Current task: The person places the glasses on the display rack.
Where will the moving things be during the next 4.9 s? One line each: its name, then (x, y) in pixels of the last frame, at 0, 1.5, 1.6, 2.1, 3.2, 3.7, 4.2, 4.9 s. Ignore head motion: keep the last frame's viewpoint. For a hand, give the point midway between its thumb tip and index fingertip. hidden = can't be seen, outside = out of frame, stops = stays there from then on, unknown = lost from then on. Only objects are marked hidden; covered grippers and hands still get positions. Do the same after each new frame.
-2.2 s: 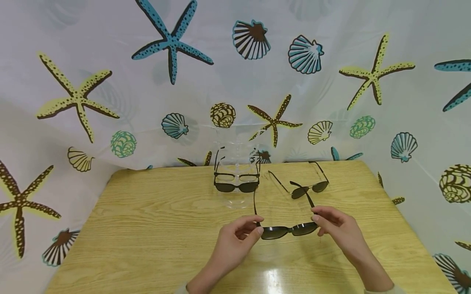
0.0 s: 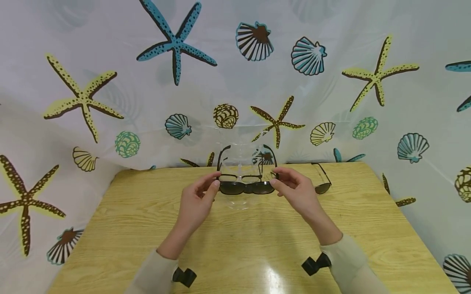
black thick-framed sunglasses: (246, 186) (241, 171) (241, 169) (240, 166) stops
left hand: (210, 174) (205, 158) (206, 157) (206, 154) stops
right hand: (256, 172) (248, 160) (247, 159) (247, 156) stops

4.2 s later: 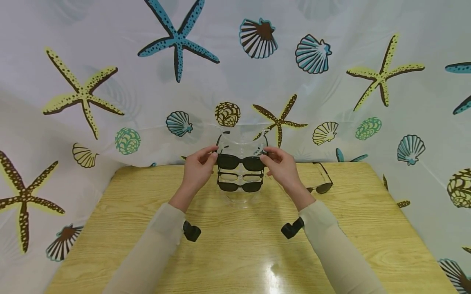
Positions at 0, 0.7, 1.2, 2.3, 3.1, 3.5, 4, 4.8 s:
left hand: (207, 150) (207, 150) (207, 150) (250, 191) (272, 188) (276, 188) (276, 187) (270, 189)
right hand: (248, 152) (247, 152) (250, 151) (295, 165) (310, 172) (309, 175) (308, 176) (307, 182)

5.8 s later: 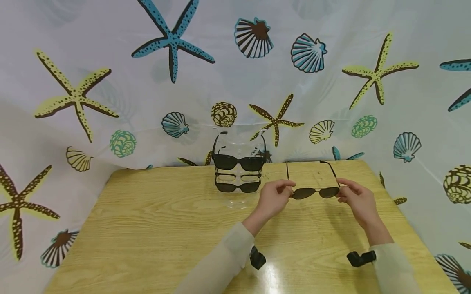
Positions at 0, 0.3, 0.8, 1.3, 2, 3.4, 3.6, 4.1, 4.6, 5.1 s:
metal-framed aviator sunglasses: (317, 192) (321, 186) (317, 174) (307, 163) (286, 156) (245, 150) (243, 150) (241, 150) stops
left hand: (275, 182) (277, 177) (273, 165) (262, 155) (244, 149) (207, 144) (205, 143) stops
right hand: (315, 178) (318, 172) (316, 161) (309, 153) (293, 147) (258, 143) (255, 143) (254, 144) stops

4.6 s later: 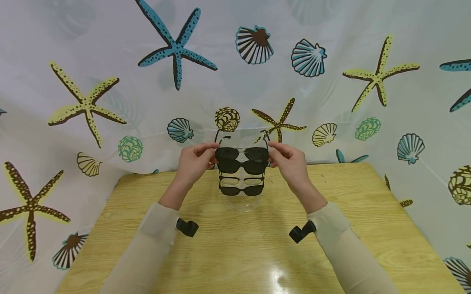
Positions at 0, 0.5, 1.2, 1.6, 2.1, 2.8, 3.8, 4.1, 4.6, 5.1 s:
left hand: (207, 147) (207, 146) (208, 144) (208, 144) (208, 144) (208, 144) (203, 142) (194, 142) (189, 154) (191, 164)
right hand: (254, 147) (254, 147) (253, 145) (253, 145) (252, 145) (252, 145) (257, 144) (262, 146) (274, 152) (271, 159)

